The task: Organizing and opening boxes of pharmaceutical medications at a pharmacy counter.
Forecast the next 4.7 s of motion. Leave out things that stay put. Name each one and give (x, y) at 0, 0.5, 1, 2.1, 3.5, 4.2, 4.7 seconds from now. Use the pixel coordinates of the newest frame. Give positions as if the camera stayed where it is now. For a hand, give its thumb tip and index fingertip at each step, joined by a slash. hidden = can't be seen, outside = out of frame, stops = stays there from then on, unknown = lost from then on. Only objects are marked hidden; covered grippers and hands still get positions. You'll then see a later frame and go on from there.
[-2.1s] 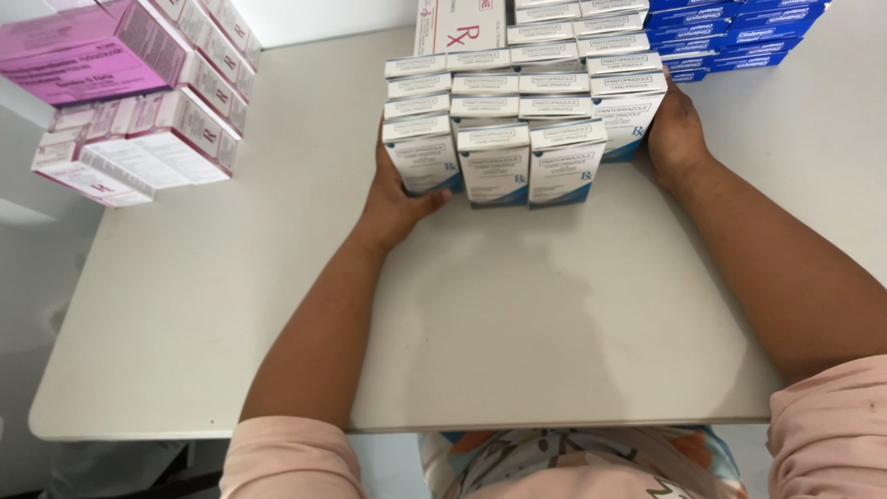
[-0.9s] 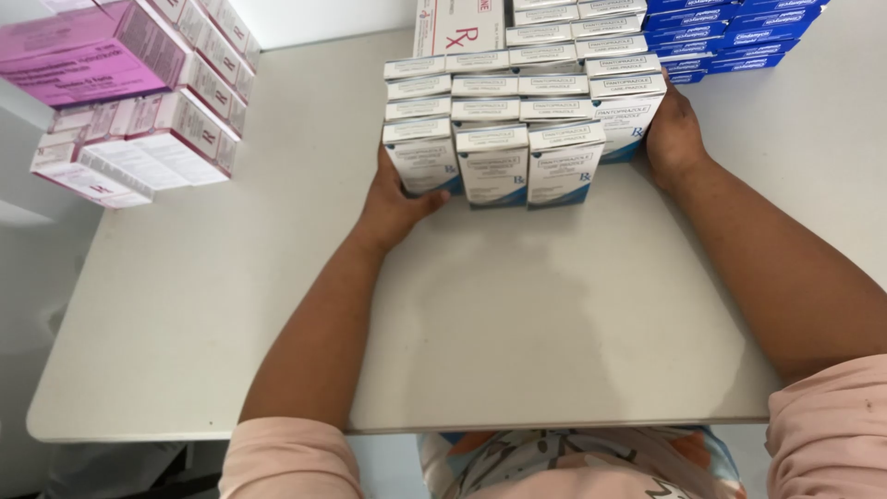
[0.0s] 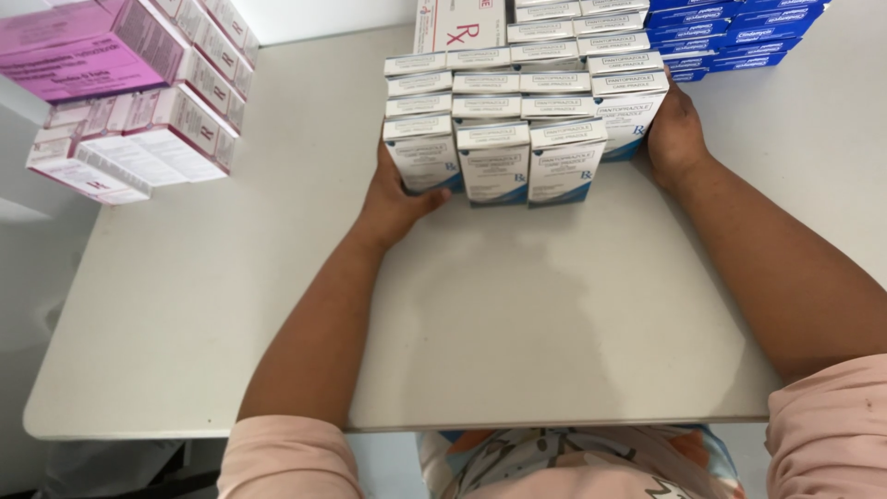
white and teal pantoprazole box: (564, 164) (564, 164) (564, 164) (564, 164) (554, 158) (553, 151) (551, 150)
left hand: (447, 195)/(395, 115) (450, 196)/(392, 115) (439, 188)/(391, 112) (446, 181)/(416, 122) (493, 257)/(513, 211) stops
right hand: (661, 63)/(627, 71) (661, 65)/(627, 71) (663, 65)/(628, 70) (668, 64)/(627, 70) (563, 185)/(529, 116) (559, 175)/(529, 109) (558, 173)/(526, 109)

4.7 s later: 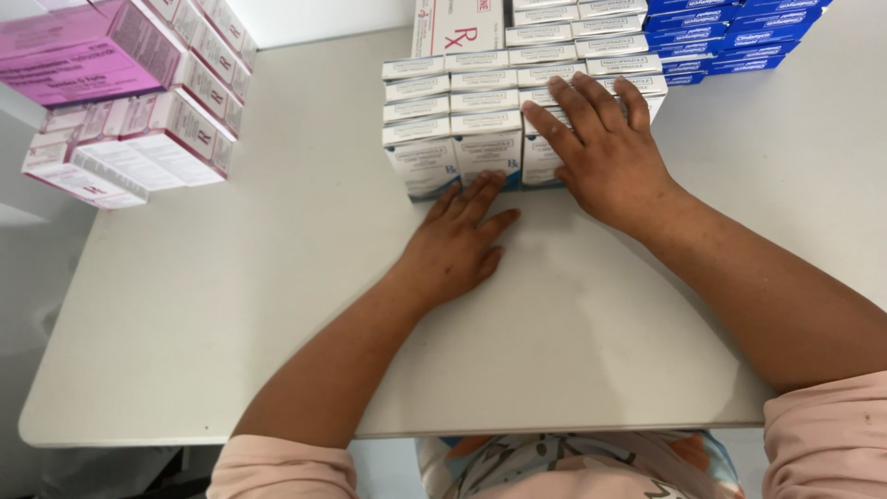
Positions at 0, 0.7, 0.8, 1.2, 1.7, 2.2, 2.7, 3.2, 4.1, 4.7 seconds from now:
left hand: (498, 253)/(513, 213) (497, 253)/(513, 215) (498, 254)/(514, 216) (498, 254)/(514, 217) (498, 255)/(514, 217) (481, 222)/(498, 169) (480, 222)/(497, 175) (480, 223)/(497, 173) (469, 217)/(467, 146) (455, 213)/(431, 133)

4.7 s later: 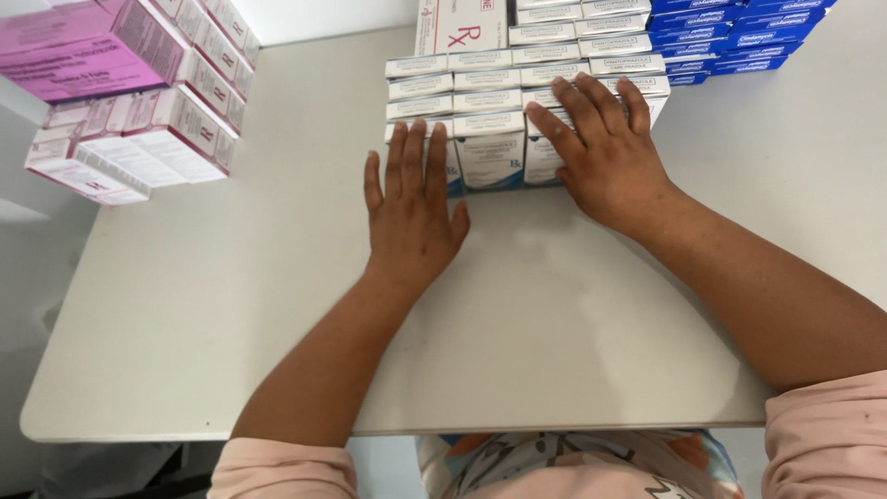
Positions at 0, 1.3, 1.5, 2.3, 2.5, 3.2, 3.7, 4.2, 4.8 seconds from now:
left hand: (458, 209)/(436, 129) (467, 217)/(455, 136) (467, 217)/(454, 137) (467, 216)/(459, 139) (467, 219)/(458, 141) (461, 217)/(455, 145) (463, 228)/(454, 154) stops
right hand: (567, 170)/(533, 109) (561, 162)/(561, 118) (562, 158)/(571, 91) (565, 155)/(571, 66) (558, 150)/(564, 69) (548, 81)/(554, 25) (526, 108)/(540, 34) (533, 40)/(549, 14) (646, 7)/outside

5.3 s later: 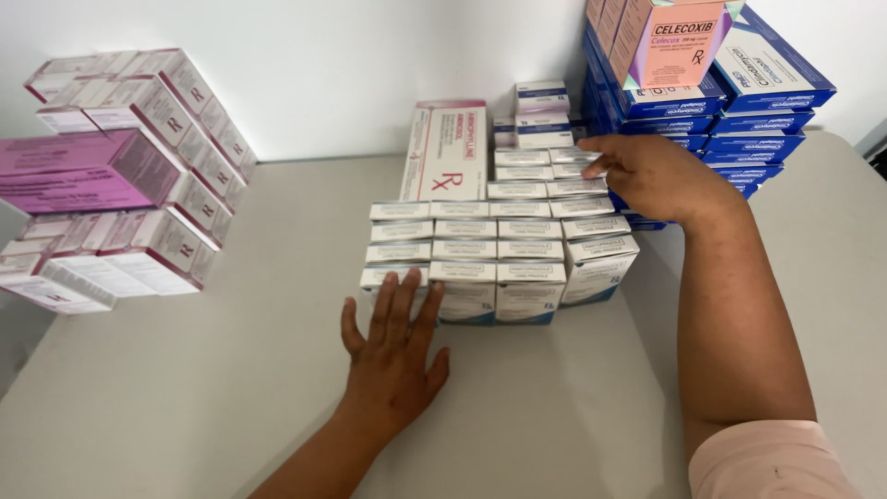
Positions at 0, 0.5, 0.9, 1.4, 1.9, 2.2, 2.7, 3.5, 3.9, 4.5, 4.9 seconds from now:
left hand: (443, 355)/(433, 287) (443, 354)/(433, 286) (443, 354)/(434, 286) (441, 352)/(434, 287) (439, 354)/(431, 288) (439, 353)/(433, 288) (441, 355)/(431, 286) (442, 355)/(443, 294) (441, 356)/(445, 301) (442, 355)/(446, 301) (442, 355)/(437, 301)
right hand: (612, 175)/(582, 141) (602, 188)/(576, 161) (588, 198)/(577, 190) (586, 208)/(584, 211) (581, 221)/(581, 224) (575, 221)/(576, 228) (485, 266)/(454, 245) (488, 239)/(456, 196) (436, 264)/(423, 196) (418, 293)/(399, 220) (425, 314)/(402, 255)

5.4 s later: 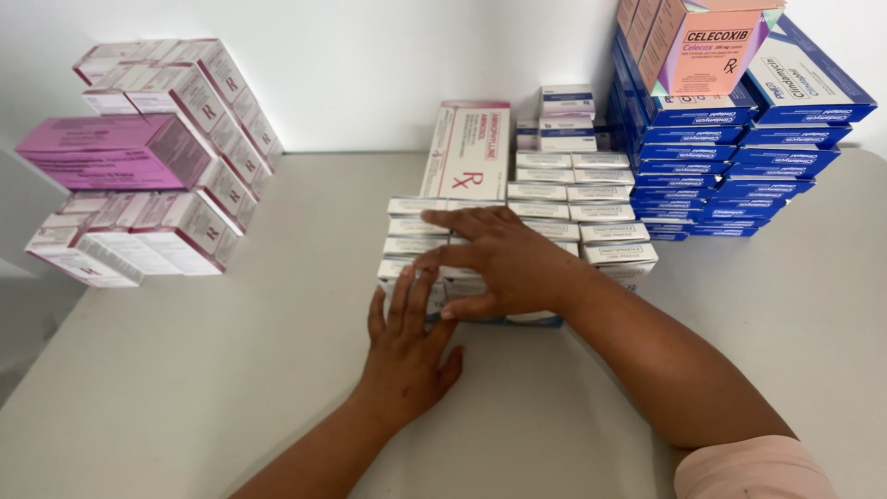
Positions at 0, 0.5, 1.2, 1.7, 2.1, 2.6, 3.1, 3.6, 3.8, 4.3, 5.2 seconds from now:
bunch of white and teal pantoprazole boxes: (477, 263) (477, 263) (477, 263) (477, 263) (477, 263) (477, 263) (485, 261) (493, 258) (498, 255) (495, 258) (472, 253)
left hand: (457, 354)/(452, 306) (456, 354)/(454, 308) (456, 354)/(457, 304) (456, 354)/(457, 304) (455, 354)/(459, 303) (455, 356)/(460, 306) (453, 349)/(460, 303) (435, 323)/(432, 261) (441, 315)/(446, 244) (441, 322)/(454, 183) (434, 309)/(445, 188)
right hand: (453, 316)/(420, 267) (458, 312)/(422, 264) (462, 306)/(424, 257) (462, 306)/(424, 257) (461, 304)/(424, 257) (455, 297)/(451, 196) (466, 302)/(449, 202) (478, 304)/(459, 202) (481, 297)/(461, 197) (498, 317)/(462, 200) (476, 302)/(445, 207)

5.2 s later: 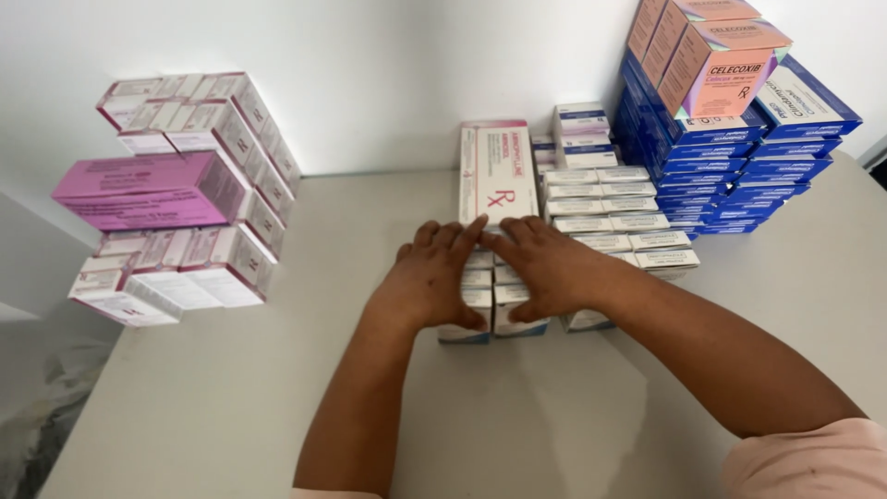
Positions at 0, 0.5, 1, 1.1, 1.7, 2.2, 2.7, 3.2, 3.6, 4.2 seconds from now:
bunch of white and teal pantoprazole boxes: (518, 280) (550, 200) (540, 169) (540, 139) (529, 113) (543, 99) stops
bunch of white and teal pantoprazole boxes: (466, 286) (461, 290) (457, 288) (458, 289) (455, 287) (458, 285) (468, 269) (481, 184) (499, 187) (494, 175)
left hand: (480, 332)/(480, 218) (476, 335)/(464, 225) (472, 332)/(461, 223) (475, 334)/(462, 224) (474, 328)/(457, 223) (473, 323)/(458, 221) (476, 316)/(461, 206) (499, 228)/(421, 136) (504, 241)/(456, 174) (510, 211)/(436, 124)
right hand: (517, 322)/(479, 235) (550, 244)/(497, 123) (535, 207)/(488, 100) (534, 176)/(497, 72) (524, 137)/(497, 73) (488, 289)/(446, 203) (478, 319)/(454, 169) (500, 233)/(484, 108) (508, 211)/(494, 116) (501, 193)/(480, 120)

